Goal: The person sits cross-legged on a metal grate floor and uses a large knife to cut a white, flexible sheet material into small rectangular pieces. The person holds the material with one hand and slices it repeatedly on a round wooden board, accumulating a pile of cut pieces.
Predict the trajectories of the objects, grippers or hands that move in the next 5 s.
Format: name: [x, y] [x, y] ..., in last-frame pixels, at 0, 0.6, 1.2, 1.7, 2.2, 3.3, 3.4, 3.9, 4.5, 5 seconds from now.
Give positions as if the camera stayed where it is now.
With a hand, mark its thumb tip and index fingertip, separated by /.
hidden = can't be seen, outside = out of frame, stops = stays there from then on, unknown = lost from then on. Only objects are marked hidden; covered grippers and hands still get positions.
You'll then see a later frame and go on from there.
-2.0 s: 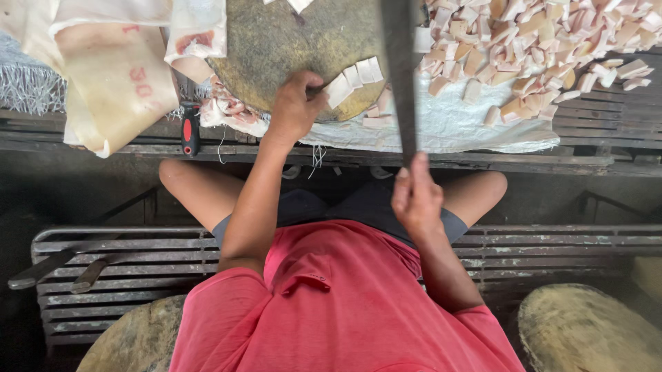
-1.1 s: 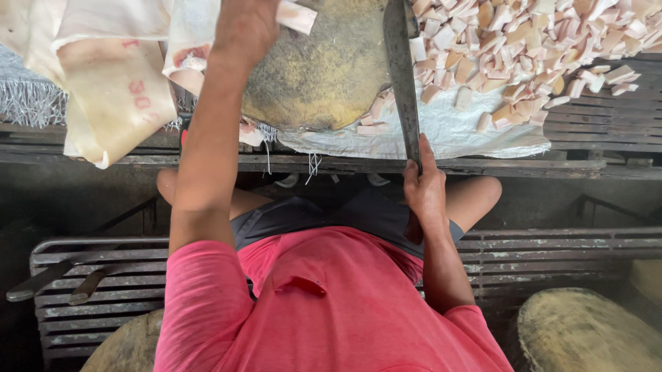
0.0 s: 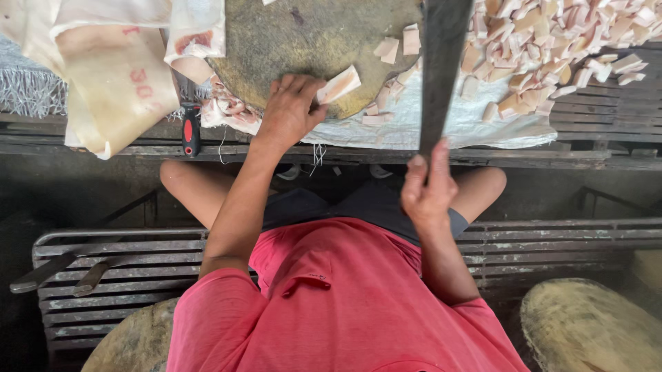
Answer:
large machete knife: [440, 72] [341, 79] [354, 86] [394, 72] [405, 68] [415, 70] [351, 75] [347, 82] [364, 77] [410, 72]
pale pork skin strip: hidden hidden [267, 3] outside outside [339, 85] [334, 86] [332, 91] [325, 91] hidden
left hand: [323, 109]/[321, 84] [325, 109]/[322, 90] [312, 101]/[308, 89] outside outside [324, 93]/[321, 80] [323, 92]/[320, 81] [324, 93]/[318, 86] [285, 47]/[279, 27] [311, 17]/outside
right hand: [414, 160]/[433, 136] [381, 169]/[380, 138] [384, 170]/[389, 137] [408, 153]/[419, 124] [413, 147]/[426, 118] [405, 159]/[418, 132] [388, 164]/[388, 133] [384, 166]/[387, 136] [389, 171]/[397, 138] [418, 156]/[431, 126]

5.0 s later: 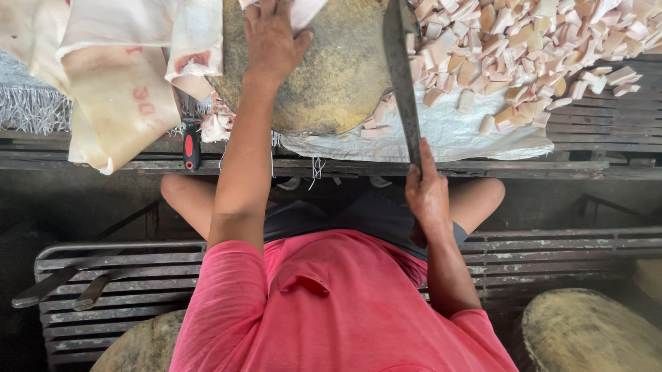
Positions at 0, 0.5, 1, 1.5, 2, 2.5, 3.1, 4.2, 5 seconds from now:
large machete knife: [403, 88] [464, 89] [422, 89] [409, 87] [344, 99] [332, 113] [401, 87] [410, 93] [353, 93]
pale pork skin strip: [305, 11] [349, 99] [339, 104] [335, 106] [328, 110] [333, 99] hidden hidden hidden
pale pork skin strip: hidden hidden hidden hidden hidden [261, 5] [346, 96] [339, 110] [334, 111]
left hand: [307, 37]/[290, 2] [336, 124]/[332, 89] [328, 124]/[323, 99] [332, 121]/[323, 99] [328, 128]/[313, 104] [251, 20]/[247, 3] [333, 114]/[335, 90] [327, 129]/[327, 110] [329, 135]/[325, 112]
right hand: [414, 168]/[426, 139] [440, 172]/[466, 145] [417, 176]/[432, 152] [404, 178]/[417, 153] [382, 185]/[387, 157] [382, 196]/[383, 168] [415, 166]/[426, 138] [414, 180]/[430, 155] [390, 184]/[393, 152]

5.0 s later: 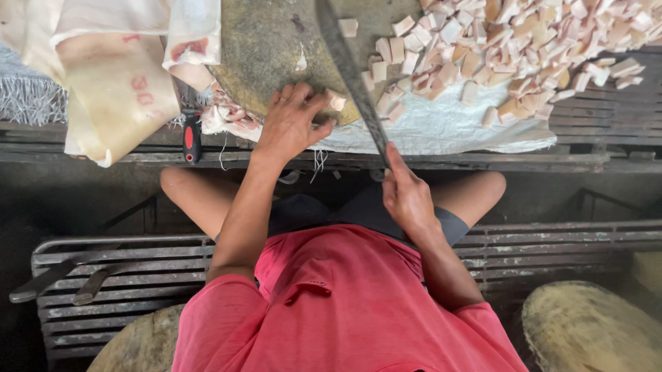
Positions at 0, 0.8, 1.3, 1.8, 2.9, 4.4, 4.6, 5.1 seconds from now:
large machete knife: [354, 83] [414, 59] [280, 65] [372, 49] [403, 69] [368, 84] [354, 74] [336, 79]
white pork skin sheet with red stain: [193, 34] [188, 14] [180, 19] [237, 13] [352, 58] [328, 77] [320, 83] [303, 106]
left hand: [330, 125]/[325, 102] [218, 47]/[188, 12] [169, 31]/[160, 23] outside [323, 56]/[303, 43] [309, 94]/[282, 58] [305, 112]/[280, 75] [304, 118]/[278, 81]
right hand: [391, 176]/[395, 143] [412, 143]/[429, 110] [321, 134]/[317, 93] [381, 127]/[392, 86] [403, 138]/[417, 106] [402, 173]/[407, 141] [387, 156]/[392, 125] [381, 163]/[382, 131]

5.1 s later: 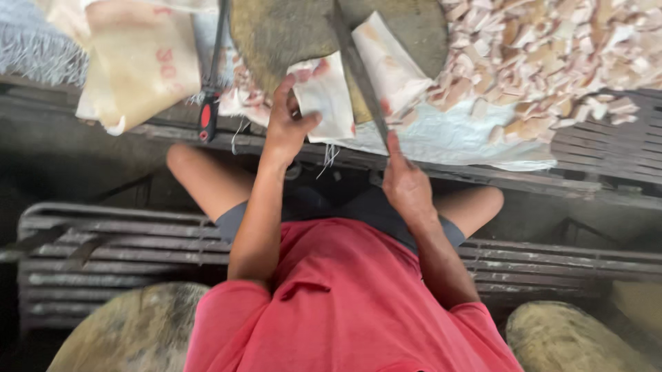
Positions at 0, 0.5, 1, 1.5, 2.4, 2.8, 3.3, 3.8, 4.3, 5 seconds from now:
large machete knife: [359, 72] [406, 66] [390, 59] [560, 74] [399, 62] [341, 69] [455, 72] [459, 78] [455, 70] [490, 88]
white pork skin sheet with red stain: [324, 95] [353, 71] [347, 72] [350, 69] [334, 75] [329, 83] hidden hidden hidden hidden
folded white pork skin piece: [391, 67] [431, 42] [426, 38] [426, 38] [426, 38] [426, 38] [426, 38] [426, 38] [426, 38] [439, 48]
bunch of white pork skin strips: hidden hidden hidden hidden hidden [365, 62] [373, 66] [371, 85] [361, 45] outside
left hand: [321, 108]/[299, 67] [326, 76]/[326, 25] [331, 49]/[338, 37] [312, 63]/[307, 52] [313, 58]/[311, 54] [308, 75]/[298, 63] [360, 97]/[372, 63] [342, 98]/[390, 55] [346, 60]/[360, 36] [427, 38]/outside
right hand: [393, 162]/[399, 130] [420, 149]/[431, 117] [408, 150]/[415, 117] [441, 151]/[465, 131] [415, 151]/[429, 117] [381, 166]/[386, 133] [437, 160]/[461, 126] [435, 165]/[461, 137] [430, 164]/[456, 134] [449, 171]/[478, 144]

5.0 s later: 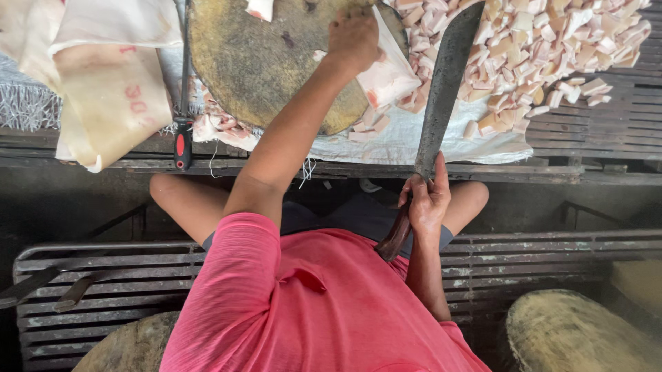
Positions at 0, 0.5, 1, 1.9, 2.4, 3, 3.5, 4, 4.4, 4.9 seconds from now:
large machete knife: [443, 98] [410, 89] [357, 88] [500, 92] [346, 93] [332, 95] [386, 95] [346, 69] outside outside
folded white pork skin piece: [389, 67] [348, 72] [312, 96] [305, 105] [312, 105] [310, 107] hidden hidden hidden hidden
bunch of pinkish pork skin strips: hidden hidden hidden hidden hidden [355, 81] [346, 92] [323, 47] [317, 20] [299, 28]
left hand: [381, 59]/[361, 13] [325, 73]/[312, 53] [303, 107]/[284, 104] [299, 111]/[286, 105] [312, 109]/[297, 100] [314, 124]/[298, 113] [343, 130]/[308, 81] [329, 81]/[285, 39] outside outside
right hand: [417, 180]/[441, 152] [400, 177]/[419, 146] [384, 165]/[391, 134] [410, 172]/[430, 149] [373, 170]/[378, 138] [364, 181]/[366, 149] [402, 174]/[410, 144] [369, 143]/[371, 108] [346, 70]/[348, 29] [288, 14]/outside

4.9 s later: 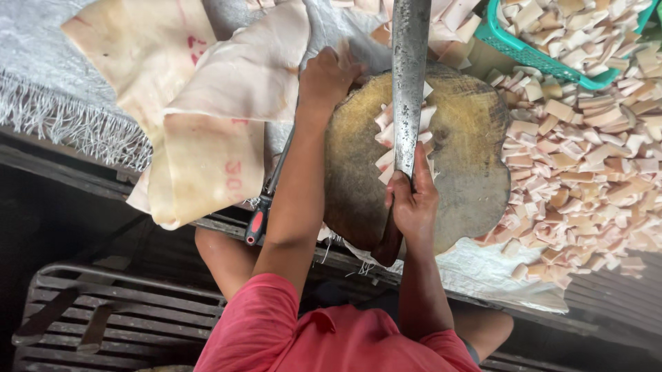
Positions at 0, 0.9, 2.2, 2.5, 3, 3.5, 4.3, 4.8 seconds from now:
large machete knife: [408, 93] [492, 239] [492, 263] [460, 251] [453, 246] [448, 260] [502, 260] [585, 311]
pale pork skin strip: hidden [427, 229] [442, 242] [440, 244] [441, 248] [464, 240] hidden hidden
pale pork skin strip: hidden hidden [433, 214] [433, 214] [433, 214] [426, 202] [447, 228] [443, 250]
left hand: [361, 68]/[338, 61] [423, 233]/[418, 214] [434, 258]/[438, 245] [437, 256]/[441, 243] [439, 267]/[447, 250] [422, 209]/[399, 191] [423, 240]/[427, 222] [417, 261]/[426, 231]
right hand: [400, 179]/[420, 142] [461, 311]/[489, 287] [480, 336]/[504, 319] [465, 328]/[484, 308] [452, 328]/[467, 305] [458, 342]/[474, 320] [481, 331]/[503, 307] [518, 354]/[560, 361]

